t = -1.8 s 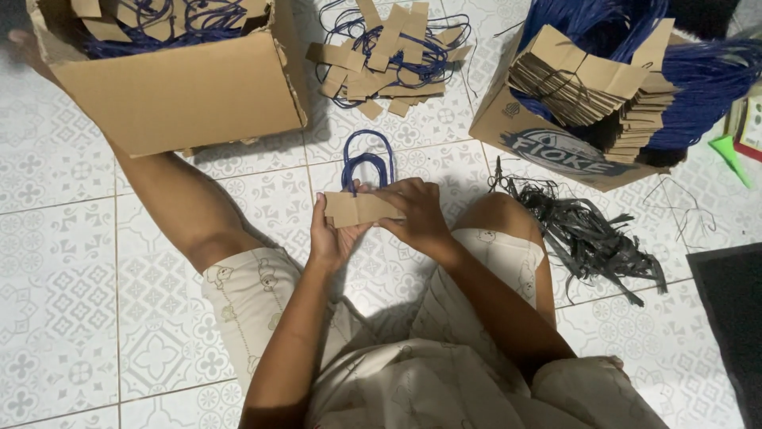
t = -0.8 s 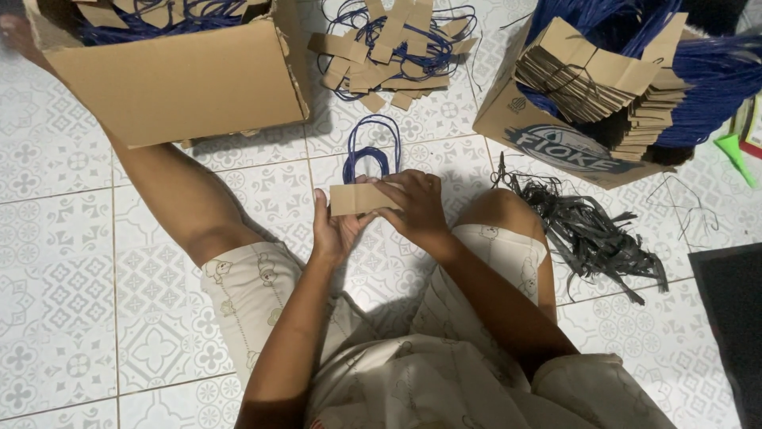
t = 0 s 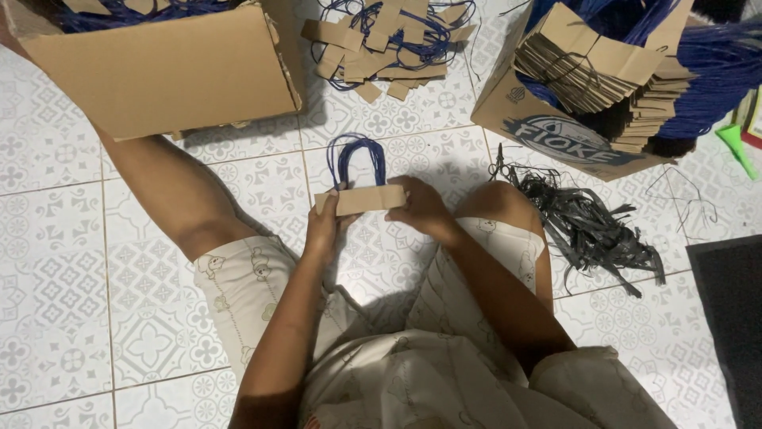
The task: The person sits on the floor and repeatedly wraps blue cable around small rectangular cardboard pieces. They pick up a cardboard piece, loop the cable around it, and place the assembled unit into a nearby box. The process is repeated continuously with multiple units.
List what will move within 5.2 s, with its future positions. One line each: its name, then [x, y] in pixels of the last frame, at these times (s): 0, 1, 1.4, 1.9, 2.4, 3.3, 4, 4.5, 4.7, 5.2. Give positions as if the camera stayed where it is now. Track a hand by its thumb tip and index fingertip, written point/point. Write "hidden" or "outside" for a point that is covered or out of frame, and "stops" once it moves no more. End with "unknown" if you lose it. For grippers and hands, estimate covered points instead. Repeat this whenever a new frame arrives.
stack of cardboard strips with blue cord loops: [360, 191] [369, 192] [369, 193] [367, 193] [365, 192] [370, 195] [367, 195] [372, 196] stops
left hand: [338, 189]/[342, 187] [348, 219]/[339, 190] [338, 212]/[338, 204] [389, 234]/[380, 193] [388, 236]/[384, 198] [391, 240]/[392, 200] [374, 223]/[347, 176] [354, 234]/[344, 191] [356, 226]/[347, 192] [350, 223]/[342, 198]
right hand: [384, 216]/[388, 181] [394, 213]/[391, 189] [397, 211]/[392, 191] [395, 211]/[392, 192] [372, 163]/[368, 131] [380, 152]/[383, 152] [398, 199]/[426, 146] [401, 225]/[404, 184] [398, 225]/[399, 192] [398, 221]/[398, 195]

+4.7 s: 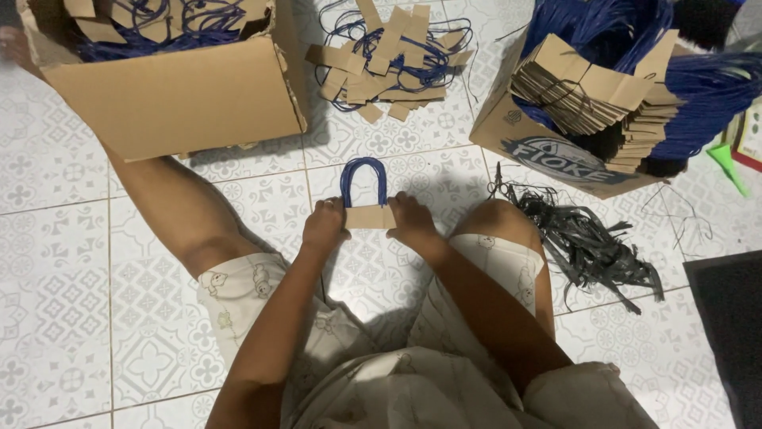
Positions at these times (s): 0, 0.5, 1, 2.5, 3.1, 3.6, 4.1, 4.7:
left hand: [348, 237]/[340, 204] [343, 234]/[335, 209] [339, 227]/[334, 206] [340, 186]/[339, 190] [377, 231]/[342, 184] [353, 244]/[334, 187] [348, 229]/[358, 205] [353, 233]/[360, 203]
right hand: [389, 236]/[390, 203] [389, 232]/[389, 206] [390, 230]/[389, 207] [387, 226]/[385, 201] [384, 209]/[385, 202] [386, 232]/[390, 201] [396, 232]/[391, 206] [392, 235]/[392, 205]

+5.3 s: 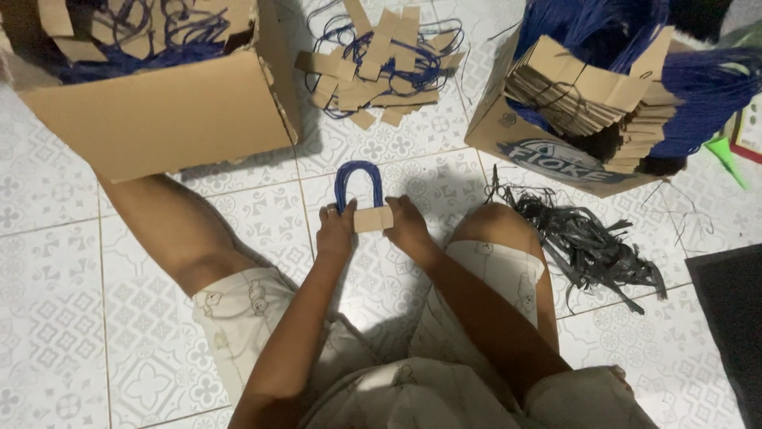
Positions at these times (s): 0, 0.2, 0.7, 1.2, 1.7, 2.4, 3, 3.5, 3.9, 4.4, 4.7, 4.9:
cardboard strip with blue cord loop: hidden hidden hidden hidden hidden [385, 53] [385, 53] [394, 65] [390, 107] [356, 174] [353, 179] [360, 188]
left hand: [348, 235]/[352, 202] [349, 235]/[352, 204] [348, 236]/[351, 209] [345, 227]/[351, 212] [359, 250]/[348, 200] [335, 220]/[337, 209] [327, 217]/[335, 207] [321, 217]/[331, 207] [340, 179]/[346, 160] [342, 182]/[368, 167] [345, 198]/[363, 169] [379, 217]/[370, 175]
right hand: [386, 234]/[387, 201] [385, 235]/[384, 201] [391, 235]/[386, 206] [393, 235]/[388, 212] [383, 244]/[389, 197] [400, 142]/[404, 127] [393, 99]/[389, 75] [410, 88]/[410, 89] [412, 141]/[412, 139] [391, 206]/[382, 198] [369, 226]/[399, 197] [393, 203]/[390, 193]

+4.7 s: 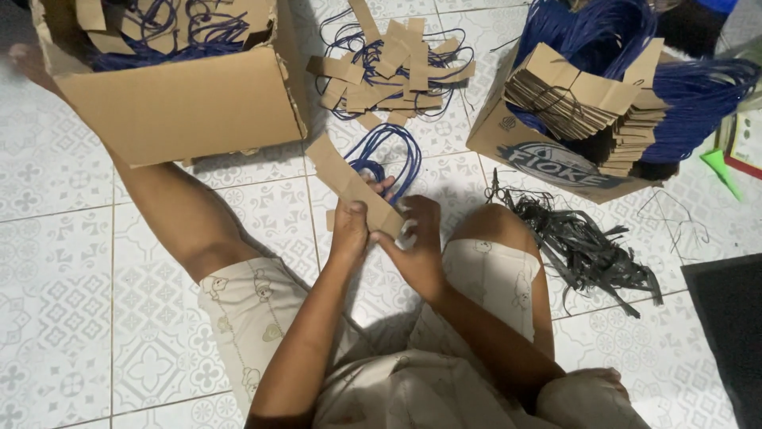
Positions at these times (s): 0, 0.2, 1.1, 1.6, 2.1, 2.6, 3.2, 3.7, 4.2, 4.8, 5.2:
cardboard strip with blue cord loop: [361, 182] [367, 192] [378, 208] [369, 213] [364, 211] hidden hidden hidden hidden hidden hidden
left hand: [352, 201]/[370, 175] [383, 221]/[376, 181] [361, 225]/[337, 199] [342, 238]/[335, 215] [330, 222]/[333, 210] [334, 240]/[333, 222] [329, 226]/[328, 222] [335, 238]/[329, 221] [374, 253]/[348, 208] [373, 262]/[358, 222] [381, 246]/[372, 212]
right hand: [373, 229]/[404, 202] [397, 207]/[394, 199] [405, 209]/[415, 184] [389, 238]/[396, 193] [391, 227]/[392, 206] [383, 244]/[385, 203] [389, 234]/[384, 214] [390, 235]/[385, 215] [375, 249]/[372, 207] [379, 264]/[373, 221] [394, 204]/[396, 189]

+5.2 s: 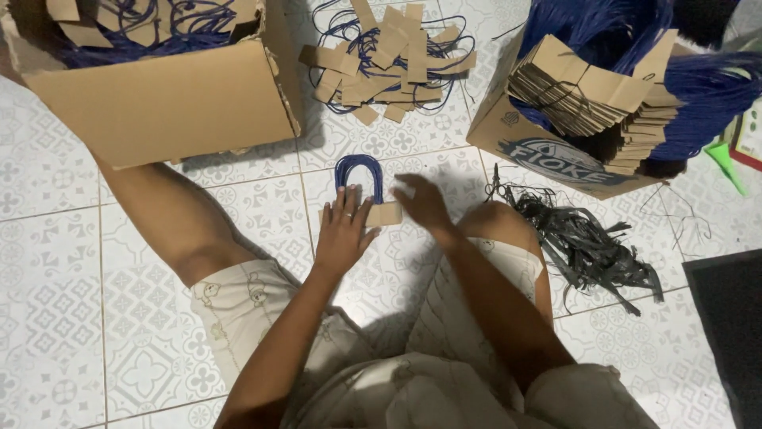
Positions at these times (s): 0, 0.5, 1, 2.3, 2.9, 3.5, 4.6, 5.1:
cardboard strip with blue cord loop: hidden [446, 72] [446, 72] [478, 85] [401, 130] [370, 166] [388, 185] [381, 189]
cardboard strip with single thin blue loop: hidden hidden hidden hidden [395, 170] [398, 125] stops
left hand: [379, 231]/[370, 197] [390, 246]/[380, 208] [387, 201]/[375, 169] [394, 148]/[392, 129] [381, 133]/[394, 141] [320, 183]/[365, 135] [351, 189]/[346, 172] [332, 187]/[353, 169]
right hand: [392, 189]/[395, 173] [388, 148]/[388, 141] [401, 125]/[410, 83] [436, 93]/[441, 88] [423, 171]/[422, 159] [382, 221]/[379, 203] [411, 190]/[418, 170] [404, 190]/[408, 173]

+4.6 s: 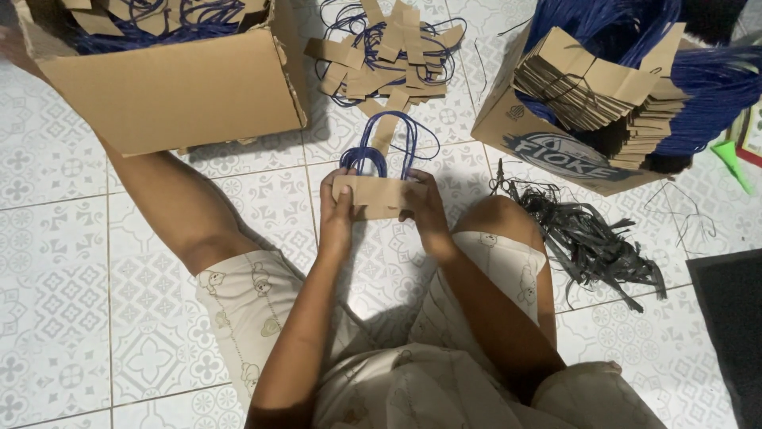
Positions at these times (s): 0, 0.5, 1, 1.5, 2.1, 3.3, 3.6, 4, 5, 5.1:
stack of cardboard strips with blue cord loops: [363, 198] [363, 198] [363, 198] [363, 198] [363, 198] [363, 198] [363, 198] [356, 202] [365, 185] [364, 182]
cardboard strip with blue cord loop: [380, 184] [372, 188] [367, 208] [370, 230] [355, 231] [341, 208] [358, 205] [358, 204] hidden hidden
left hand: [344, 187]/[339, 170] [324, 185]/[346, 168] [347, 194]/[359, 196] [353, 211]/[357, 214] [344, 202]/[355, 209] [314, 187]/[336, 184] [335, 203]/[328, 198] [345, 219]/[326, 190] [367, 222]/[326, 184] [370, 214]/[320, 183]
right hand: [405, 190]/[411, 170] [397, 189]/[401, 172] [384, 189]/[398, 174] [393, 184]/[385, 177] [394, 173]/[391, 191] [367, 208]/[371, 200] [382, 199]/[385, 191] [378, 211]/[384, 185] [374, 219]/[397, 176] [372, 213]/[404, 179]

